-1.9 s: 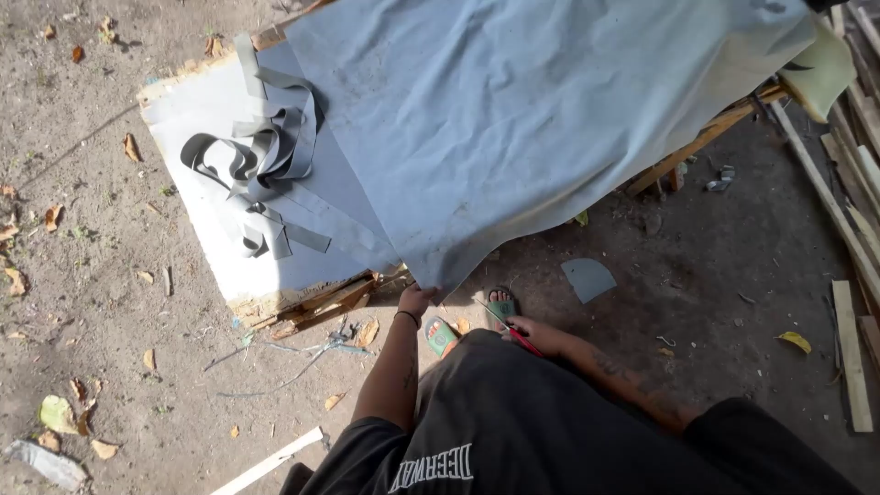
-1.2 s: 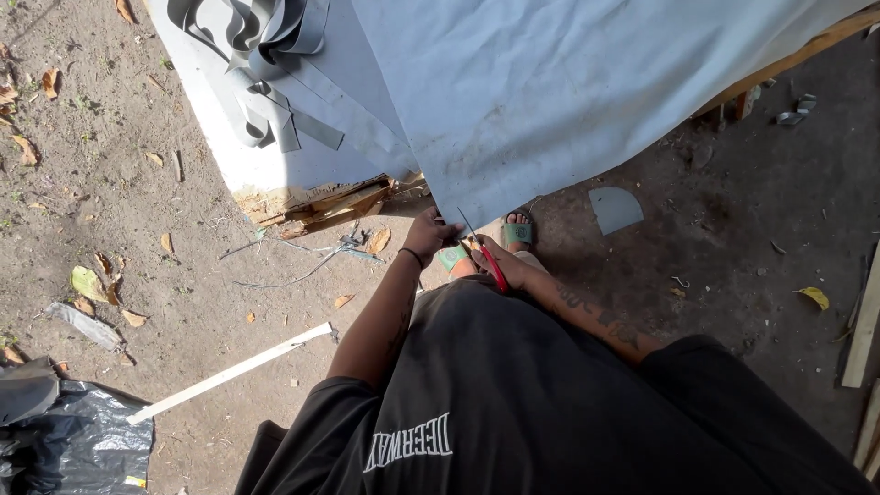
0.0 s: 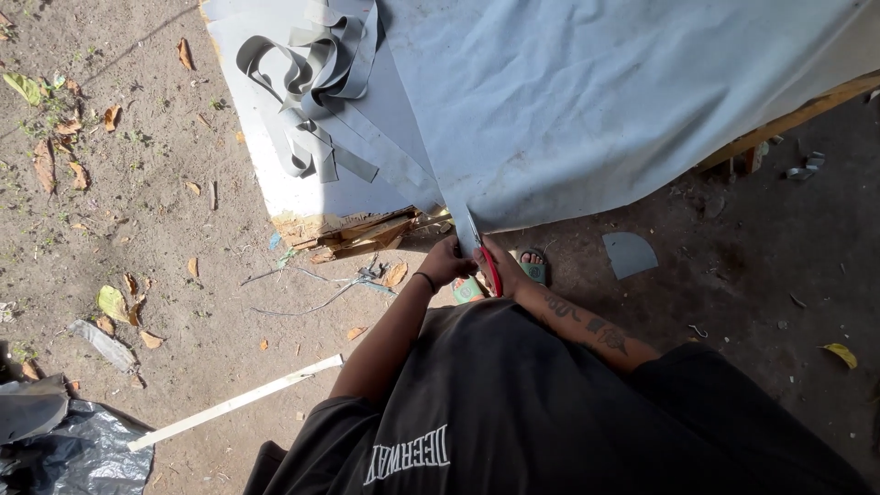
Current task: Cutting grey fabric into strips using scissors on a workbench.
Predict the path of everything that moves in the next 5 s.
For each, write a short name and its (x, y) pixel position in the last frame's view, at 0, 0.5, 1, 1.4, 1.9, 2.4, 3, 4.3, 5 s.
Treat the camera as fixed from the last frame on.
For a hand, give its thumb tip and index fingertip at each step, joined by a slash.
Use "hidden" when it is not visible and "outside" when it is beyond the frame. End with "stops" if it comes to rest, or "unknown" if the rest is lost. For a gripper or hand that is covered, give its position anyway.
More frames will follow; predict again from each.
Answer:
red-handled scissors: (485, 256) (479, 231) (480, 221) (475, 193) (462, 179) (455, 171) (444, 145) (440, 128) (436, 130)
large grey fabric sheet: (591, 85) (598, 59) (599, 35) (606, 14) (588, 34) (573, 81) (584, 50) (572, 44) (572, 31)
grey fabric strip: (466, 237) (462, 231) (468, 228) (463, 205) (455, 207) (445, 213) (441, 202) (439, 190) (426, 170)
left hand: (481, 262)/(471, 252) (477, 263)/(469, 253) (484, 270)/(478, 258) (484, 252)/(482, 243) (473, 254)/(468, 249) (453, 280)/(450, 268) (455, 278)/(449, 270) (471, 267)/(462, 258) (440, 239)/(425, 241)
right hand: (474, 247)/(474, 239) (466, 221)/(471, 208) (471, 206)/(479, 196) (461, 180)/(464, 170) (448, 166)/(447, 161) (444, 152)/(447, 151) (432, 127)/(432, 129) (421, 114)/(432, 117) (416, 112)/(427, 115)

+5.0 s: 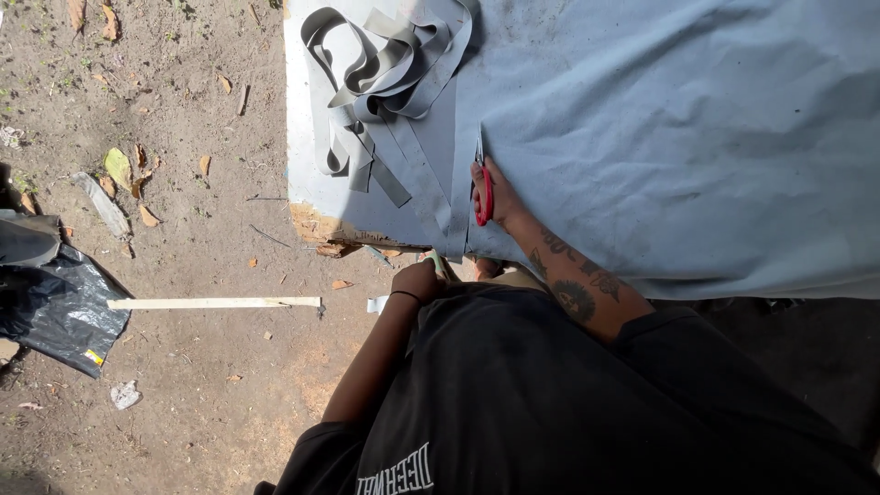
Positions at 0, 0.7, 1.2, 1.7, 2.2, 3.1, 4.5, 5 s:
red-handled scissors: (484, 182) (486, 168) (486, 134) (489, 92) (494, 50) outside (621, 344) (612, 416)
large grey fabric sheet: (667, 138) (680, 126) (692, 118) (704, 108) (692, 106) (696, 107) (776, 144) (756, 183)
tangled pile of grey fabric strips: (377, 85) (377, 85) (377, 85) (377, 85) (377, 85) (377, 85) (370, 71) (351, 72)
grey fabric strip: (459, 206) (468, 167) (468, 158) (471, 145) (478, 138) (490, 109) (452, 109) (427, 97)
left hand: (446, 283)/(431, 275) (474, 239)/(484, 223) (475, 236)/(484, 220) (479, 231)/(485, 217) (476, 235)/(484, 216) (474, 240)/(485, 220) (467, 99)/(460, 71) (500, 265)/(500, 246)
right hand: (471, 162)/(481, 156) (474, 148)/(483, 143) (474, 107)/(487, 107) (476, 64)/(494, 69) (484, 12)/(503, 17) outside (618, 331)/(609, 319) (608, 406)/(604, 390)

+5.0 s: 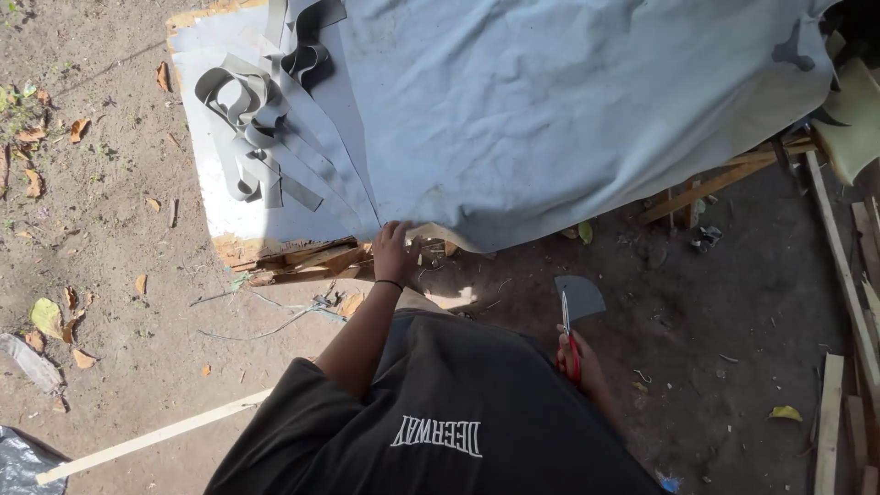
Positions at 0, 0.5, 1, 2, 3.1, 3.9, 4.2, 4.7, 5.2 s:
red-handled scissors: (569, 344) (533, 361) (493, 365) (426, 312) (416, 295) (410, 263) (409, 252) (399, 231) (393, 211)
large grey fabric sheet: (577, 103) (563, 101) (553, 103) (530, 167) (528, 162) (526, 133) (530, 127) (519, 125) (521, 115)
left hand: (418, 239)/(411, 222) (400, 236)/(388, 246) (412, 259)/(389, 243) (407, 278)/(397, 264) (407, 293)/(397, 283) (404, 301)/(394, 293) (402, 308)/(393, 301) (402, 312)/(393, 307) (397, 321)/(388, 315)
right hand: (560, 333)/(555, 326) (520, 352)/(518, 344) (480, 365)/(481, 352) (413, 301)/(412, 293) (406, 277)/(403, 269) (394, 244)/(399, 229) (396, 230)/(398, 217) (381, 209)/(392, 199) (378, 191)/(379, 197)

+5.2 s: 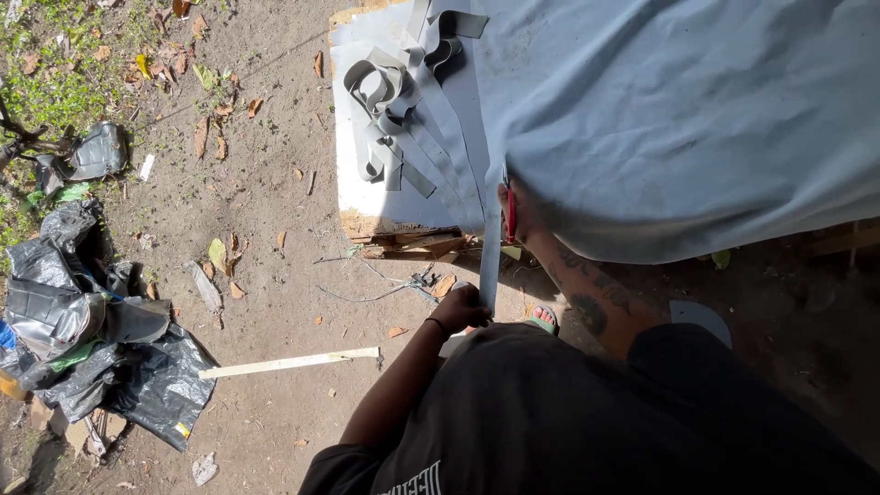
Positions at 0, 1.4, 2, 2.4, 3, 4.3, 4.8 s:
red-handled scissors: (509, 203) (507, 173) (498, 156) (498, 154) (493, 104) (491, 25) outside
large grey fabric sheet: (674, 110) (687, 54) (684, 18) (690, 34) (677, 9) outside outside
grey fabric strip: (491, 247) (438, 117) (436, 84) (460, 95) (457, 59) (457, 7) outside
left hand: (496, 314)/(487, 306) (477, 129)/(471, 132) (490, 134)/(492, 136) (486, 146)/(490, 149) (484, 139)/(484, 149) (488, 127)/(495, 136) (495, 124)/(503, 135)
right hand: (497, 182)/(496, 187) (495, 150)/(496, 160) (486, 135)/(489, 140) (489, 135)/(489, 147) (482, 84)/(484, 98) outside/(486, 7) outside

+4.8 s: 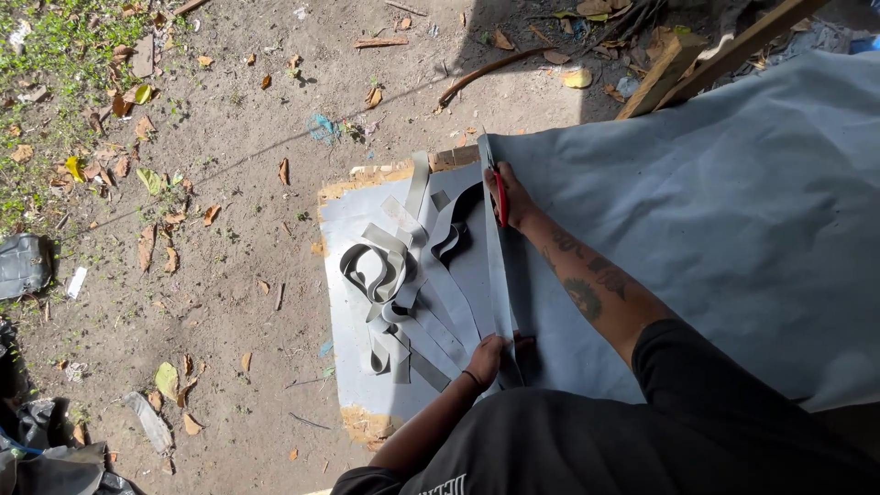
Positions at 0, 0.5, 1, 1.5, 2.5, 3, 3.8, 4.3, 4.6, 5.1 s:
red-handled scissors: (498, 188) (571, 237) (681, 402) (698, 449) outside outside outside outside outside outside
large grey fabric sheet: (708, 234) (724, 267) (724, 267) (724, 267) (780, 313) (732, 318) (713, 394) (713, 407) (720, 405) (723, 407)
tangled pile of grey fabric strips: (381, 282) (381, 282) (382, 277) (361, 269) (360, 281) stops
grey fabric strip: (498, 268) (473, 267) (453, 257) (432, 243) (412, 254) stops
left hand: (516, 336)/(520, 334) (484, 338)/(481, 321) (420, 260)/(386, 243) (433, 241)/(425, 227) (563, 424)/(522, 406) (554, 430)/(550, 423) (561, 490)/(558, 479) outside/(550, 481) outside/(551, 484) outside/(551, 489)
right hand: (487, 167)/(487, 169) (567, 216)/(560, 217) (682, 381)/(678, 378) (696, 427)/(691, 419) outside outside outside outside outside outside

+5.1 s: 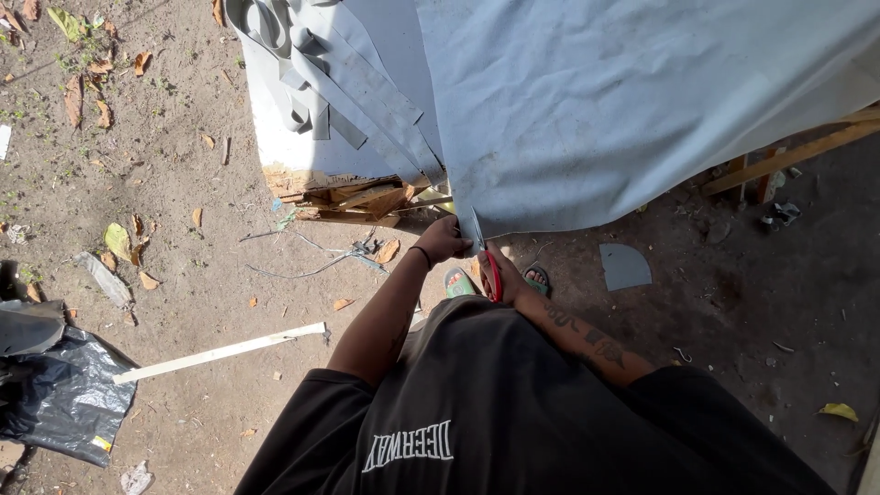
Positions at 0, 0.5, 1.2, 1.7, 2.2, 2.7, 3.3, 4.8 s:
red-handled scissors: (488, 261) (476, 244) (467, 211) (453, 195) (453, 171) (448, 151) (442, 108) (433, 79)
large grey fabric sheet: (619, 94) (610, 82) (597, 55) (602, 50) (607, 32) (606, 20) (599, 9) outside
grey fabric strip: (467, 231) (458, 222) (450, 215) (439, 205) (436, 196) (430, 189) (430, 177) (407, 61)
left hand: (476, 241)/(469, 233) (465, 247)/(462, 237) (453, 248)/(455, 238) (442, 259)/(430, 252) (441, 255)/(427, 251) (430, 257)/(422, 252) (431, 249)/(427, 250) (411, 50)/(409, 64)
right hand: (478, 247)/(474, 264) (468, 234)/(472, 221) (460, 189)/(472, 182) (443, 176)/(441, 178) (440, 154)/(442, 168) (435, 126)/(437, 140) (429, 80)/(428, 102) (415, 51)/(423, 63)

